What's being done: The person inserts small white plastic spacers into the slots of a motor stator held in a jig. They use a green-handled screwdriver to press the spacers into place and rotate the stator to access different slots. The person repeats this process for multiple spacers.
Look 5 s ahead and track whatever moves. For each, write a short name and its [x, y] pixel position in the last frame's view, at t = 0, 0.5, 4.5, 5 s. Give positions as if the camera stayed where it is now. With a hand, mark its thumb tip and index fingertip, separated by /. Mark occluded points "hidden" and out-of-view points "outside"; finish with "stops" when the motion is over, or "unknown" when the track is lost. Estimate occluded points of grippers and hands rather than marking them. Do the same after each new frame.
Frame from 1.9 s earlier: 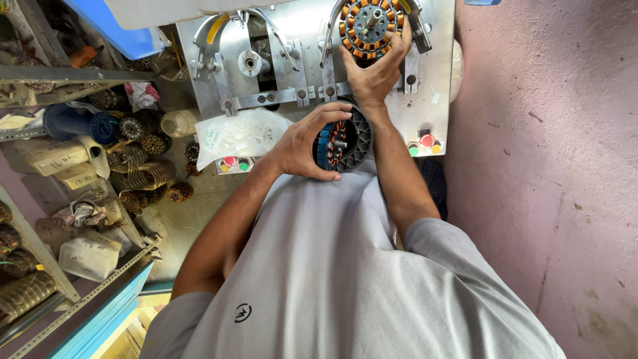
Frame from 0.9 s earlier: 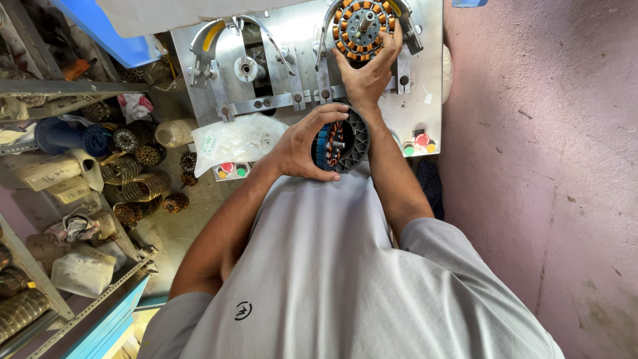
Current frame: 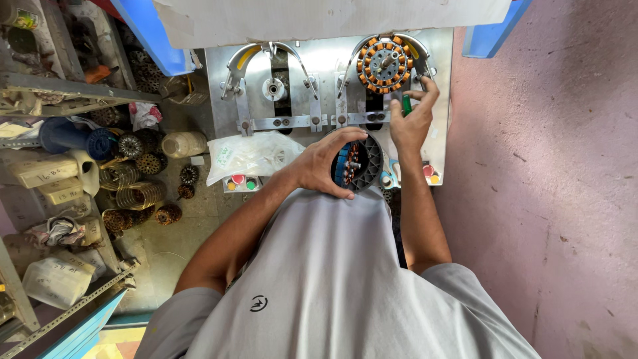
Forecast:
blue stator with copper windings and shaft: [346, 165] [328, 176] [333, 180] [326, 169]
round black ribbed plastic jig: [357, 162] [344, 164] [336, 163] [336, 163]
green-handled screwdriver: [407, 104] [440, 151] [373, 194] [412, 201]
left hand: [352, 196]/[365, 136] [346, 196]/[351, 153] [351, 171]/[361, 160] [270, 154]/[270, 158]
right hand: [395, 104]/[426, 78] [443, 148]/[468, 144] [366, 180]/[380, 196] [403, 185]/[420, 178]

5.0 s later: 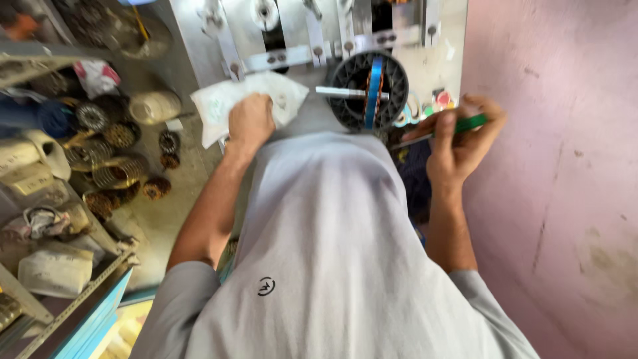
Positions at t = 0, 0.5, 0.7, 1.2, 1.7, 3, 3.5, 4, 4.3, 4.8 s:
green-handled screwdriver: [457, 127] [406, 119] [407, 118] [404, 120] hidden [385, 140] [400, 138] [398, 144] [406, 131] [401, 130]
small white plastic spacer: hidden hidden hidden [275, 111] [344, 118] [368, 120] [370, 121] [372, 122] [384, 106] [383, 103]
left hand: [270, 104]/[269, 108] [275, 111]/[274, 101] [272, 106]/[273, 103] [278, 109]/[272, 105] [339, 119]/[340, 97] [356, 123]/[360, 117] [367, 125]/[366, 115] [368, 121]/[366, 115] [364, 108]/[368, 88] [371, 108]/[384, 83]
right hand: [446, 109]/[465, 99] [393, 112]/[405, 93] [393, 109]/[404, 90] [387, 108]/[381, 98] [349, 122]/[355, 115] [375, 124]/[377, 120] [377, 122]/[380, 118] [375, 122]/[382, 117] [384, 110]/[392, 106] [385, 108]/[391, 105]

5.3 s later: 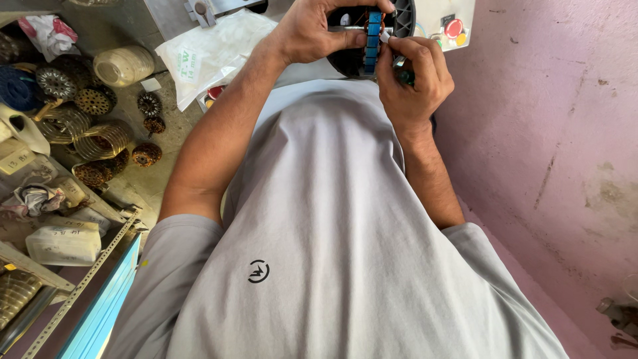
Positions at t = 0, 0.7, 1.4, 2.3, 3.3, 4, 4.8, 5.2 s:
blue stator with copper windings and shaft: [374, 40] [377, 45] [370, 38] [365, 51] [374, 44] [370, 33] [377, 25] [382, 33]
round black ribbed plastic jig: [371, 33] [371, 33] [354, 40] [358, 47] [376, 34] [372, 21] stops
green-handled screwdriver: [403, 74] [419, 40] [420, 30] [412, 40] [462, 22] [445, 35] [390, 68] [403, 67]
left hand: [369, 44]/[383, 9] [367, 34]/[372, 24] [368, 78]/[364, 39] [356, 57]/[384, 4] [374, 94]/outside [379, 74]/outside [365, 33]/outside [369, 37]/[388, 4]
right hand: [386, 42]/[395, 41] [388, 40]/[392, 32] [381, 37]/[387, 35] [380, 47]/[387, 35] [474, 14]/outside [420, 35]/[497, 5] [382, 59]/[386, 68] [390, 51]/[407, 66]

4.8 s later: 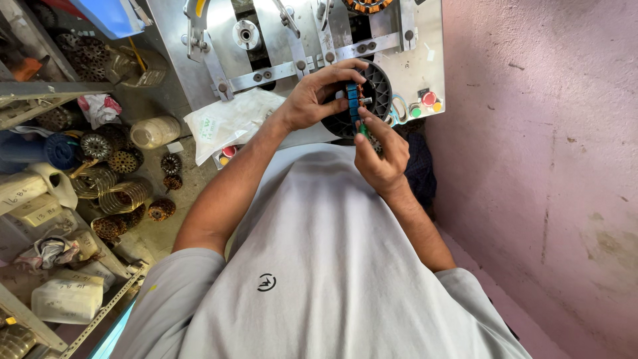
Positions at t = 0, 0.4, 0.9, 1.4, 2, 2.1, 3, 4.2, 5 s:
blue stator with copper windings and shaft: [355, 102] [359, 107] [357, 114] [352, 111] [352, 104] [353, 104] [354, 92] [351, 87] [351, 87]
green-handled screwdriver: [366, 132] [376, 130] [399, 125] [381, 107] [406, 89] [406, 87] [388, 66] [429, 76] hidden
left hand: [350, 107]/[362, 82] [353, 110]/[365, 88] [355, 116]/[366, 91] [353, 114]/[363, 90] [354, 105]/[364, 85] [354, 105]/[364, 86] [353, 97]/[362, 77] [273, 108]/[272, 108] [334, 120]/[331, 113]
right hand: [361, 125]/[361, 131] [367, 120]/[378, 130] [382, 120]/[412, 124] [372, 107]/[386, 103] [387, 88]/[423, 77] [388, 86]/[422, 73] [377, 76]/[397, 50] [409, 76]/[451, 50] [343, 116]/[342, 110]

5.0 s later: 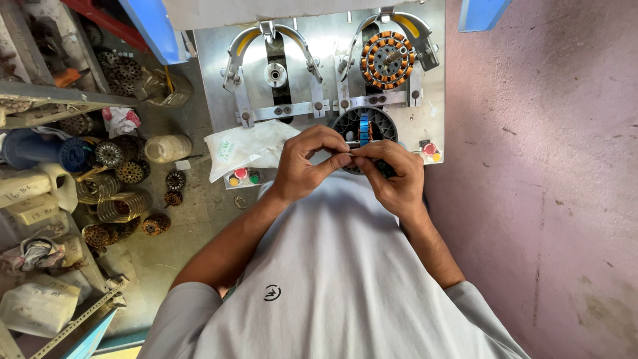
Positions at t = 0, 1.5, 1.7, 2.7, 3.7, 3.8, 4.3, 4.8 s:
blue stator with copper windings and shaft: [365, 132] [365, 132] [365, 132] [369, 149] [367, 147] [365, 144] [357, 141] [357, 140]
round black ribbed plastic jig: [365, 139] [365, 139] [365, 139] [365, 139] [364, 138] [361, 135] [347, 132] [344, 131]
green-handled screwdriver: hidden [385, 177] [392, 172] [400, 167] [402, 145] [405, 143] [392, 135] [392, 140]
small white plastic spacer: [351, 153] [362, 164] [369, 152] [378, 149] hidden hidden hidden hidden
left hand: [349, 159]/[347, 152] [357, 158]/[359, 155] [359, 156]/[361, 143] [368, 156]/[376, 135] [368, 151]/[378, 132] [366, 162]/[376, 128] [360, 177]/[371, 122] [363, 176]/[369, 114]
right hand: [357, 157]/[358, 152] [368, 159]/[372, 156] [373, 157]/[380, 151] [382, 153]/[386, 151] [379, 153]/[381, 145] [380, 150]/[382, 143] [370, 146]/[377, 140] [371, 147]/[375, 138]

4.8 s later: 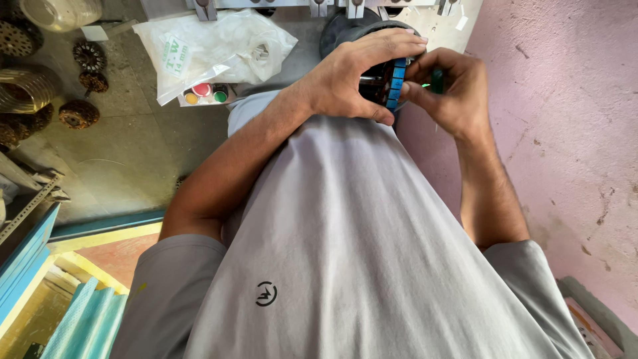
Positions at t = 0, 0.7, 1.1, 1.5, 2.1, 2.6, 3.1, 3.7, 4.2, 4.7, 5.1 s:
blue stator with copper windings and shaft: [395, 83] [415, 99] [432, 103] [429, 106] [440, 114] [441, 123] [447, 114] stops
round black ribbed plastic jig: [375, 60] [407, 87] stops
green-handled screwdriver: [435, 82] [474, 114] [445, 138] [452, 136] [484, 120] [466, 75] [541, 117] [478, 104] [474, 112] hidden hidden
small white plastic spacer: hidden hidden hidden hidden hidden hidden hidden hidden hidden [322, 68] [417, 109]
left hand: [387, 128]/[422, 44] [398, 121]/[430, 57] [397, 90]/[419, 60] [399, 94]/[418, 69] [405, 93]/[429, 72] [406, 103]/[423, 82] [312, 47]/[309, 44] [275, 57]/[274, 55] [270, 53]/[271, 51] [324, 77]/[314, 71] [413, 110]/[406, 98]
right hand: [402, 86]/[412, 74] [472, 109]/[503, 103] [428, 120]/[475, 146] [435, 117]/[473, 145] [458, 102]/[506, 118] [439, 86]/[481, 73] [513, 98]/[565, 113] [462, 94]/[505, 85] [460, 98]/[492, 93] [407, 120]/[406, 102] [409, 120]/[424, 111]

